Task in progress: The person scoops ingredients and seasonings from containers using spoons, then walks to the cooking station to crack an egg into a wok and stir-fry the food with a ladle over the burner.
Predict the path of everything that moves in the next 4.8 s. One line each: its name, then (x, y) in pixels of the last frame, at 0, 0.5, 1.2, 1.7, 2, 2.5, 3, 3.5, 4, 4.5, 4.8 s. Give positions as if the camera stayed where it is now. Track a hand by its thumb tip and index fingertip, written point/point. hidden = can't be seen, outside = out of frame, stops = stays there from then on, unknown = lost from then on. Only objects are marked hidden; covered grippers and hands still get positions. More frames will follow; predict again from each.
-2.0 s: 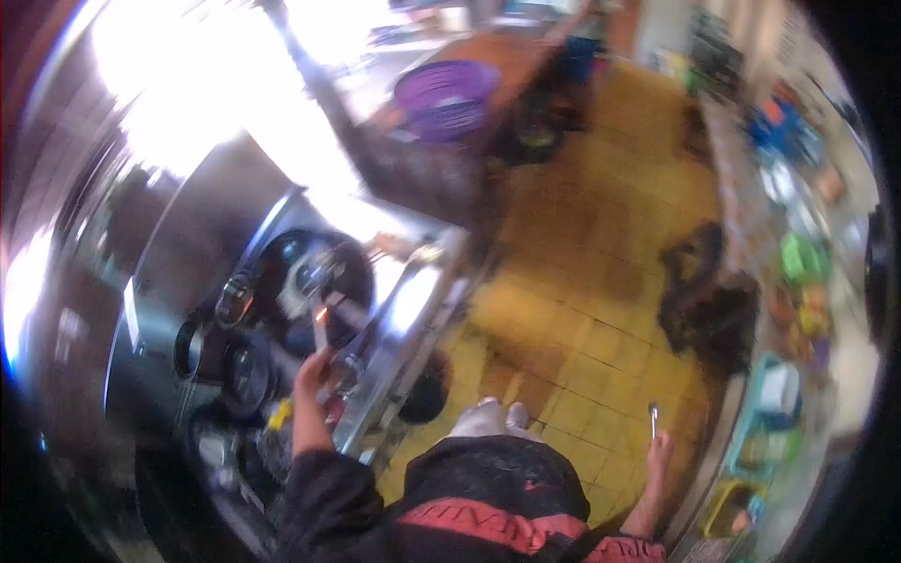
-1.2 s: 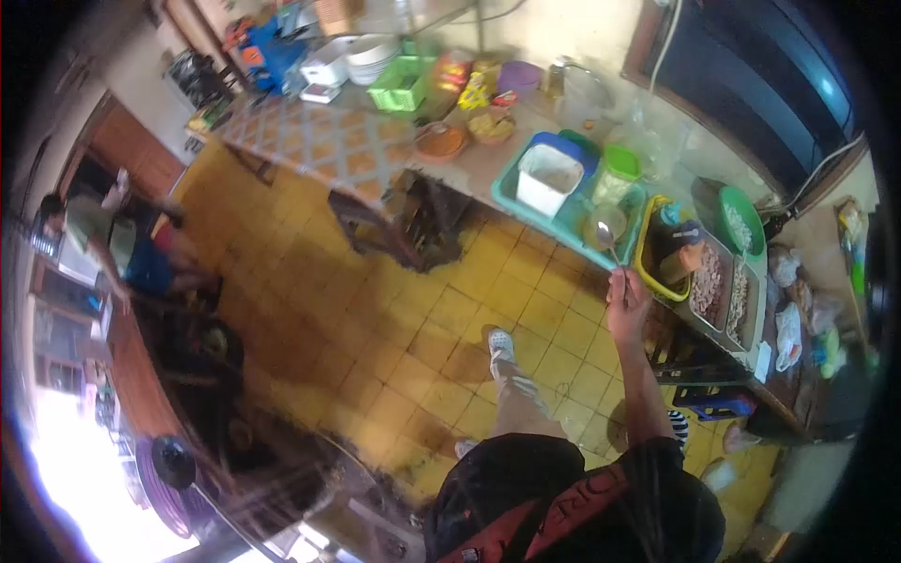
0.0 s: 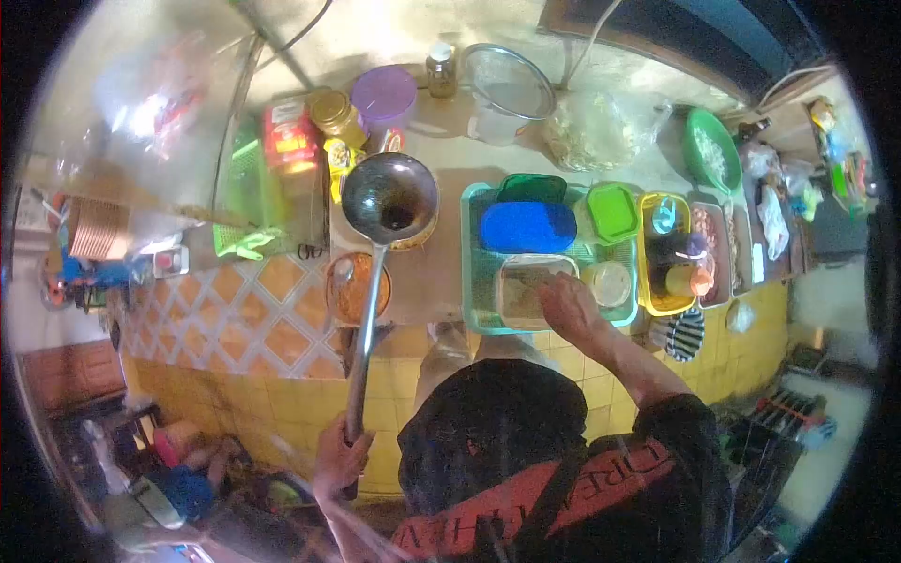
long-handled metal ladle: (377, 274) (419, 234) (438, 257) (441, 276) (448, 283) (447, 287) (445, 277) (441, 278) (442, 270) (438, 272) (441, 278)
metal seasoning spoon: hidden hidden (552, 310) (556, 307) (572, 290) (561, 293) (550, 295) (539, 297) (528, 299) (545, 304) (574, 256)
left hand: (371, 433)/(361, 432) (371, 397)/(360, 383) (386, 411)/(376, 399) (395, 422)/(383, 419) (397, 430)/(382, 427) (407, 431)/(388, 432) (402, 422)/(389, 417) (405, 424)/(392, 421) (407, 421)/(392, 420) (404, 421)/(389, 420) (402, 430)/(384, 431)
right hand: (548, 300)/(547, 298) (554, 308)/(546, 301) (593, 308)/(585, 305) (596, 304)/(588, 301) (610, 291)/(600, 286) (557, 295)/(555, 296) (559, 299)/(545, 292) (578, 298)/(566, 293) (563, 299)/(558, 296) (583, 298)/(574, 295) (604, 271)/(594, 263)

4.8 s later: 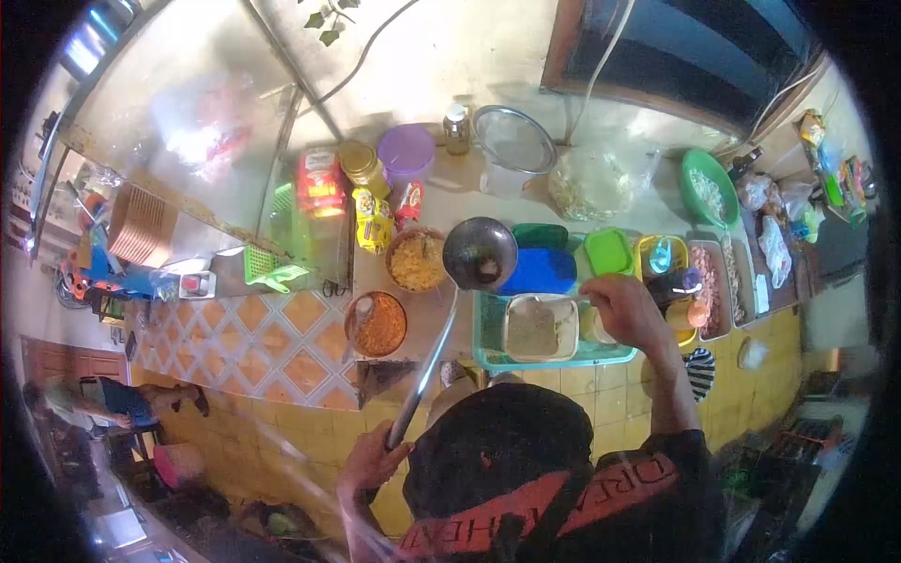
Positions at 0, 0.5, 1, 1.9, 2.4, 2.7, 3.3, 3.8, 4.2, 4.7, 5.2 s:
long-handled metal ladle: (452, 312) (423, 312) (342, 345) (333, 413) (332, 405) (330, 402) (282, 439) outside outside hidden hidden
metal seasoning spoon: (570, 291) (534, 306) (558, 320) stops
metal mixing spoon: (358, 321) (358, 321) (366, 318) (382, 313) (397, 335) (397, 307) (403, 305) hidden hidden hidden (392, 301)
left hand: (410, 448)/(393, 448) (400, 454)/(389, 455) (376, 492)/(371, 487) (383, 493)/(379, 500) (380, 486)/(376, 490) (378, 487)/(373, 491) (344, 507)/(344, 512) outside outside outside outside
right hand: (595, 301)/(586, 295) (550, 323)/(552, 319) (353, 361)/(345, 351) (399, 330)/(391, 319) (423, 351)/(402, 337) (422, 330)/(397, 311) (415, 340)/(410, 323) (363, 392)/(361, 384) (328, 466)/(316, 457) (436, 396)/(429, 371) (445, 344)/(453, 327)

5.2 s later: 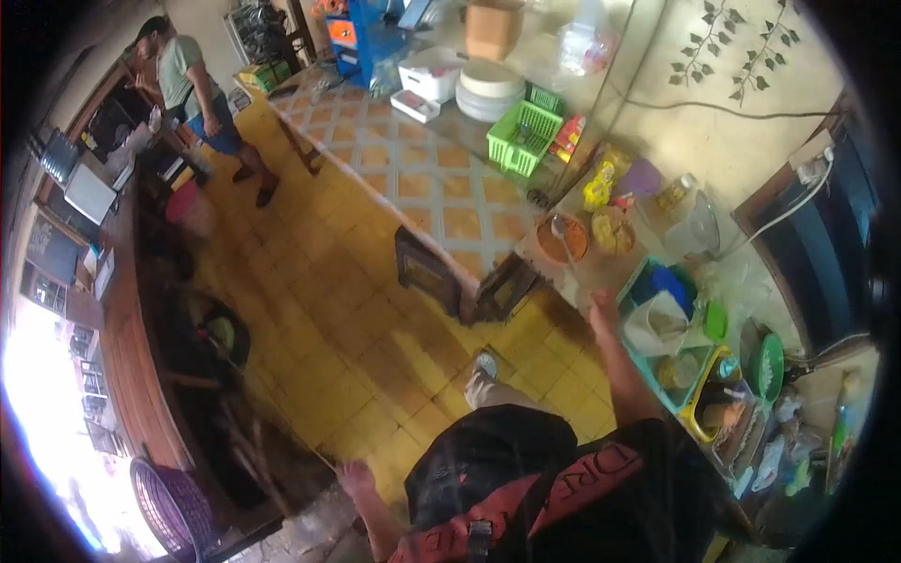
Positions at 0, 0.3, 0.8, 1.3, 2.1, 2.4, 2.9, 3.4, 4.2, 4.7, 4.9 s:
metal mixing spoon: (566, 243) (563, 246) (586, 233) (604, 233) (583, 253) (566, 240) (559, 242) (569, 253) (567, 256) (568, 254) (560, 252)
left hand: (321, 468)/(325, 462) (486, 323)/(488, 322) (547, 340)/(547, 341) (500, 274)/(512, 290) (541, 232)/(538, 234) (537, 240)/(535, 236) (538, 234)/(538, 235) stops
right hand: (586, 296)/(596, 292) (571, 268)/(579, 267) (595, 250)/(592, 255) (605, 252)/(605, 256) (574, 262)/(586, 253) (556, 261)/(570, 248) (553, 266)/(565, 250) (564, 268)/(578, 249) (557, 278)/(572, 261) (563, 265)/(575, 250) (546, 277)/(563, 259)

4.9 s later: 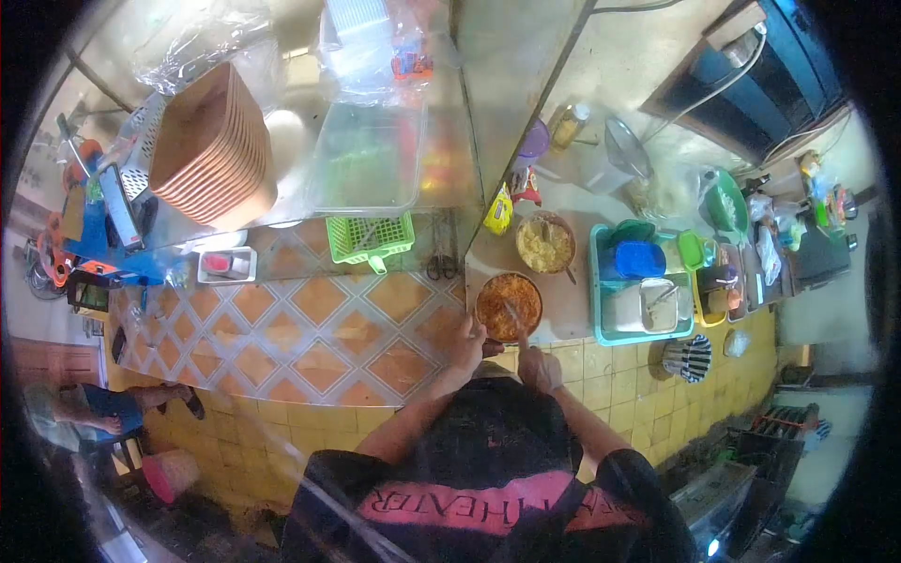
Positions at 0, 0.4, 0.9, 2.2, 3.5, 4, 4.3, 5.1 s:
metal mixing spoon: (517, 320) (529, 309) (511, 323) (539, 328) (520, 329) (530, 321) (516, 330) (516, 328)
right hand: (525, 358)/(526, 327) (532, 346)/(536, 317) (522, 351)/(519, 325) (540, 354)/(545, 331) (528, 357)/(528, 331) (535, 342)/(533, 316) (524, 358)/(522, 330) (530, 360)/(531, 332)

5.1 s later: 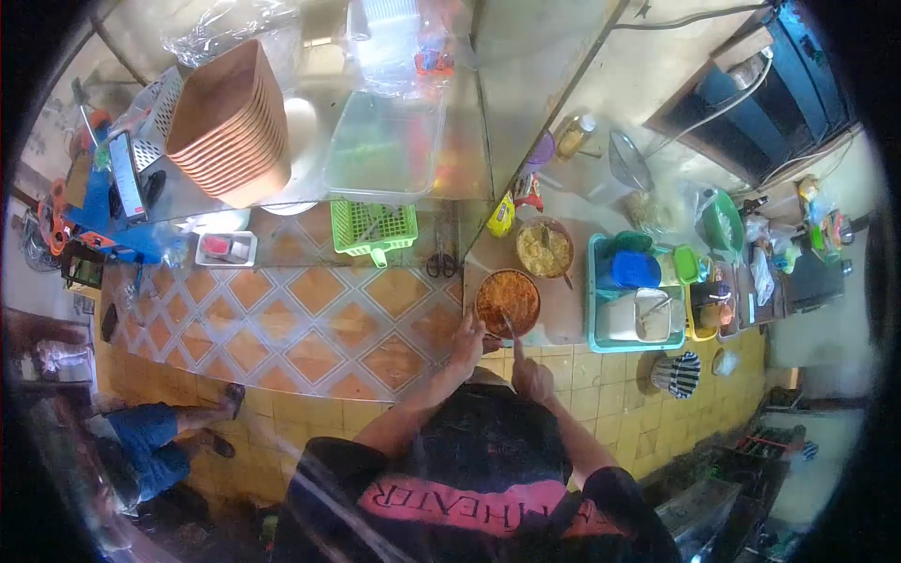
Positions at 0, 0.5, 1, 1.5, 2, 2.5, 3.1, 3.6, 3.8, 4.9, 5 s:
metal mixing spoon: (511, 329) (536, 321) (544, 319) (544, 325) (526, 342) (535, 309) (530, 302) (506, 317) (509, 310) (545, 302) (542, 301)
right hand: (524, 362)/(526, 334) (535, 358)/(542, 332) (547, 350)/(550, 324) (551, 353)/(551, 330) (527, 371)/(532, 348) (539, 325)/(540, 303) (536, 319)/(529, 296) (527, 341)/(516, 316) (528, 334)/(517, 310) (559, 325)/(552, 307) (555, 320)/(549, 303)

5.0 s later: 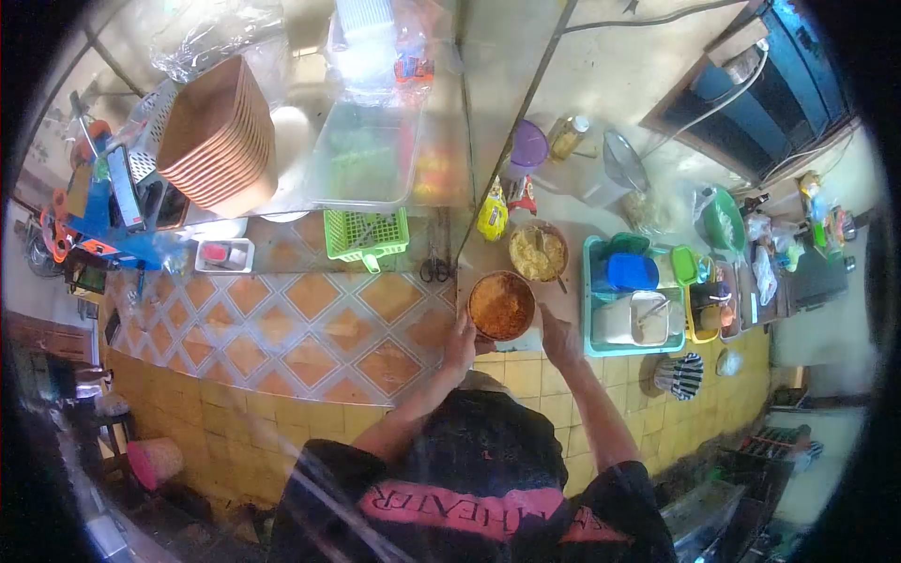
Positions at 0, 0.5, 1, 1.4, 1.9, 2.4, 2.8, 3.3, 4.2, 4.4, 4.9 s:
metal mixing spoon: (535, 305) (524, 331) (529, 327) (529, 331) (532, 316) (520, 327) (510, 315) (508, 322) (509, 321) (515, 308) (496, 323)
right hand: (549, 324)/(543, 307) (536, 357)/(532, 334) (543, 351)/(535, 328) (539, 352)/(535, 329) (541, 341)/(537, 318) (534, 344)/(523, 321) (531, 342)/(519, 319) (525, 344)/(517, 319) (521, 337)/(510, 316) (522, 326)/(514, 305) (519, 343)/(507, 318)

